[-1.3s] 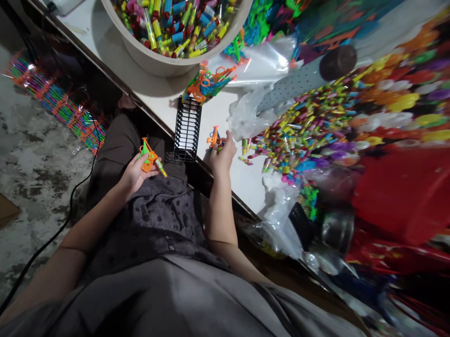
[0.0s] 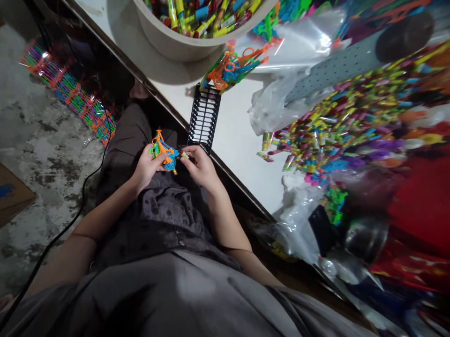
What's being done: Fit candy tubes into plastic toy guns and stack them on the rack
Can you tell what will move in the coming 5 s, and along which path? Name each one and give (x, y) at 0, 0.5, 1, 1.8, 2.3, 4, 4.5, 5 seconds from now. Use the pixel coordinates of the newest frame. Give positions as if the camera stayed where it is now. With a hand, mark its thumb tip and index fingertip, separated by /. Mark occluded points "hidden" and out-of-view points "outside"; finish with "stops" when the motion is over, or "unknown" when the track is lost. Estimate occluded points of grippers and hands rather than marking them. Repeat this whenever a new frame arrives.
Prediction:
orange toy gun with green trim: (156, 150) (156, 150) (156, 148) (157, 150) (164, 150) (153, 135) (151, 138) (149, 142)
yellow-green candy tube with red cap: (185, 155) (185, 155) (182, 155) (182, 159) (192, 156) (190, 164) (190, 171) (185, 157)
left hand: (169, 152)/(160, 149) (170, 151)/(162, 148) (168, 149)/(160, 148) (170, 152)/(162, 149) (177, 152)/(169, 146) (165, 145)/(157, 135) (164, 146)/(153, 128) (163, 145)/(156, 132)

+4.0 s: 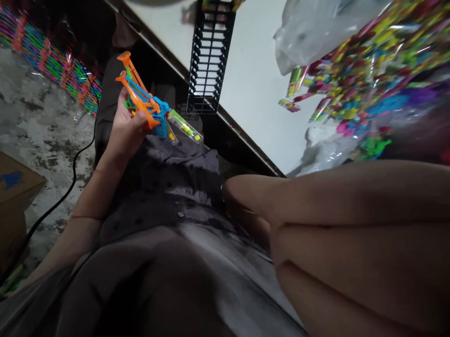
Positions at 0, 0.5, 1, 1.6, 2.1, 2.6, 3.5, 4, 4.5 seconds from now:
orange toy gun with green trim: (132, 94) (134, 99) (128, 104) (130, 112) (128, 109) (130, 109) (142, 109) (131, 104) (123, 92)
blue toy gun with orange trim: (150, 110) (152, 115) (146, 106) (148, 117) (146, 110) (148, 111) (159, 112) (220, 55) outside
yellow candy tube: (172, 137) (173, 142) (164, 136) (164, 144) (163, 138) (164, 136) (172, 139) (153, 122) (146, 112)
yellow-green candy tube with red cap: (184, 126) (187, 136) (178, 118) (172, 116) (172, 109) (175, 109) (178, 116) (211, 92) (242, 15)
left hand: (150, 106)/(138, 93) (151, 108)/(135, 84) (147, 105)/(135, 89) (143, 108)/(141, 101) (145, 111)/(134, 102) (150, 111)/(140, 101) (158, 111)/(149, 99) (140, 105)/(137, 100) (143, 103)/(130, 98)

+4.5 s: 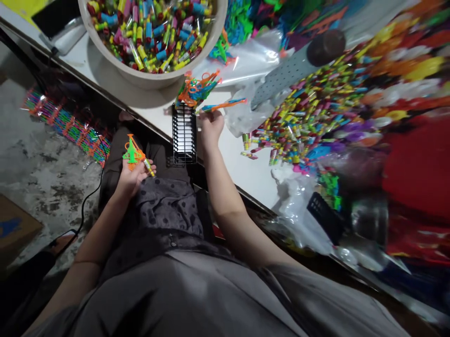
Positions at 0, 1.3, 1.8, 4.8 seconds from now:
orange toy gun with green trim: (133, 154) (181, 101) hidden hidden
left hand: (147, 161)/(137, 157) (176, 105)/(172, 100) (177, 108)/(173, 101) unknown
right hand: (203, 109)/(201, 109) (194, 111)/(200, 113) (193, 110)/(200, 113) (189, 116)/(192, 115)

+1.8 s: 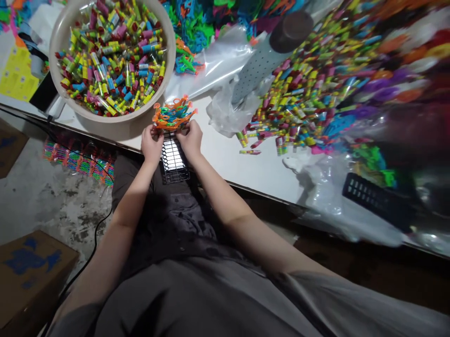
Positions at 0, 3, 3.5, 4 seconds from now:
right hand: (177, 130)/(184, 130) (175, 136)/(178, 133) (176, 130)/(181, 131) (217, 150)/(214, 146)

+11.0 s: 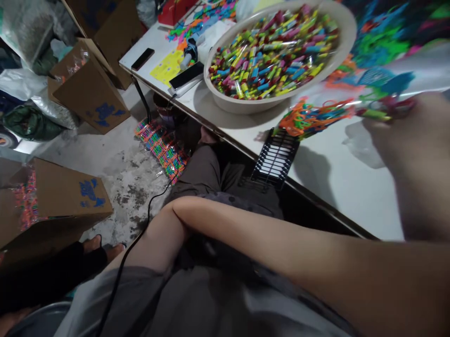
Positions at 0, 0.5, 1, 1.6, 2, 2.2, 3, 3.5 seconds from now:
blue toy gun with green trim: (383, 86) (376, 94) outside (237, 157) (242, 149) (243, 149) (248, 156) (250, 156)
handful of candy tubes: (387, 111) (376, 122) outside (278, 162) (282, 164) (278, 171) (293, 170) (292, 169)
right hand: (351, 112)/(390, 116) (358, 116)/(369, 127) (401, 126)/(423, 116) (257, 165)/(263, 162) (266, 165)/(268, 162) (264, 171)/(265, 166) (272, 165)/(272, 169) (272, 164)/(274, 170)

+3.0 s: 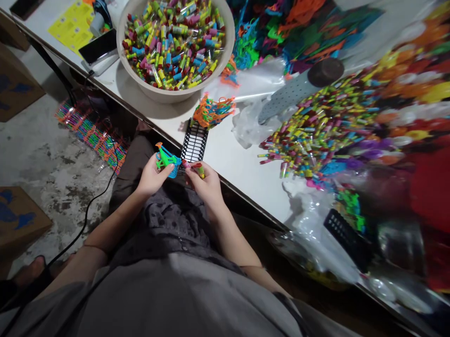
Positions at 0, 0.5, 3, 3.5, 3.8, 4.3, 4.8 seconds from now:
blue toy gun with green trim: (167, 160) (170, 160) (123, 150) (129, 136) (128, 132) (125, 162) (101, 149)
handful of candy tubes: (199, 170) (198, 168) hidden hidden hidden (181, 157) (178, 147)
pink candy tube: (187, 166) (187, 164) (138, 166) (142, 146) (144, 144) (130, 152) (118, 159)
left hand: (175, 164)/(169, 157) (176, 162)/(170, 155) (143, 154)/(137, 153) (158, 141)/(150, 143) (164, 127)/(161, 118) (143, 154)/(142, 149) (143, 152)/(135, 148)

